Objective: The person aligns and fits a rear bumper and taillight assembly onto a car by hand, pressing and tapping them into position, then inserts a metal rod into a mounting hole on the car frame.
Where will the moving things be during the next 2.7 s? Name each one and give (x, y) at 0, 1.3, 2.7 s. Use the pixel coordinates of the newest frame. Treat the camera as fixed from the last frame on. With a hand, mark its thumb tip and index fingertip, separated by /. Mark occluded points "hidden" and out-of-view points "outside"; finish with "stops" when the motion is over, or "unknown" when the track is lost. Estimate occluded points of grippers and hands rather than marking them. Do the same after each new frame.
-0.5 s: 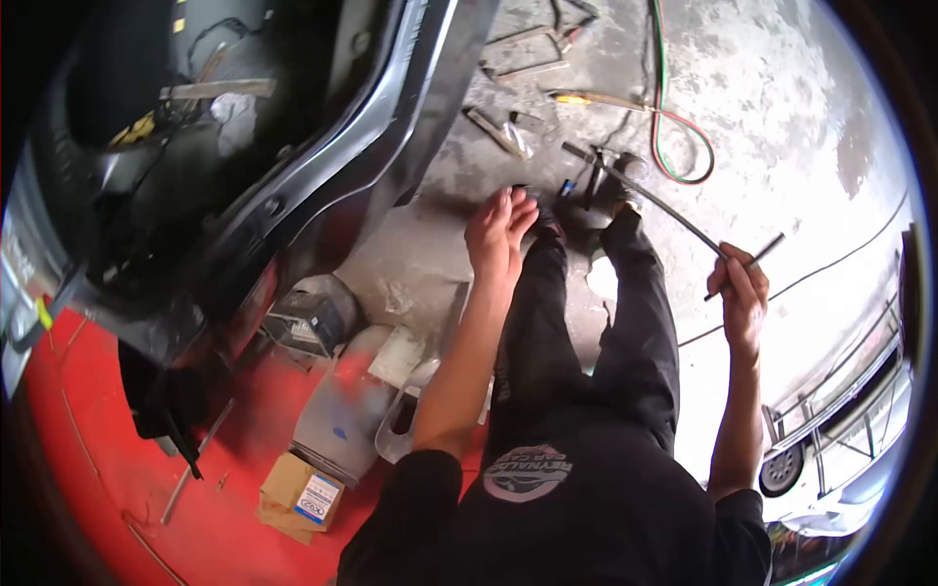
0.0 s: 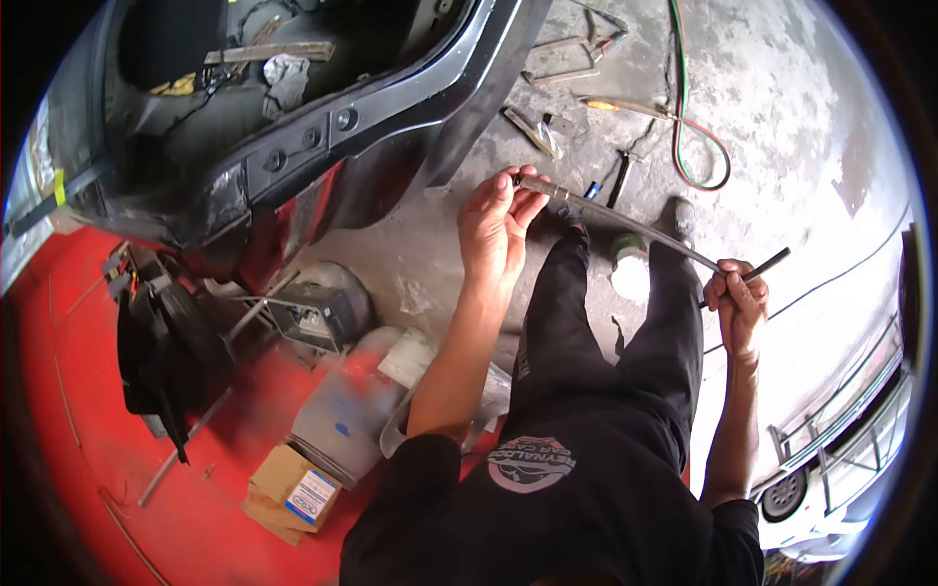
long metal T-handle socket wrench: (630, 223) (485, 149) (458, 167)
left hand: (502, 180)/(515, 170) (399, 141)/(357, 127) (378, 136)/(395, 120)
right hand: (735, 274)/(721, 262) (560, 177)/(542, 166) (554, 232)/(515, 179)

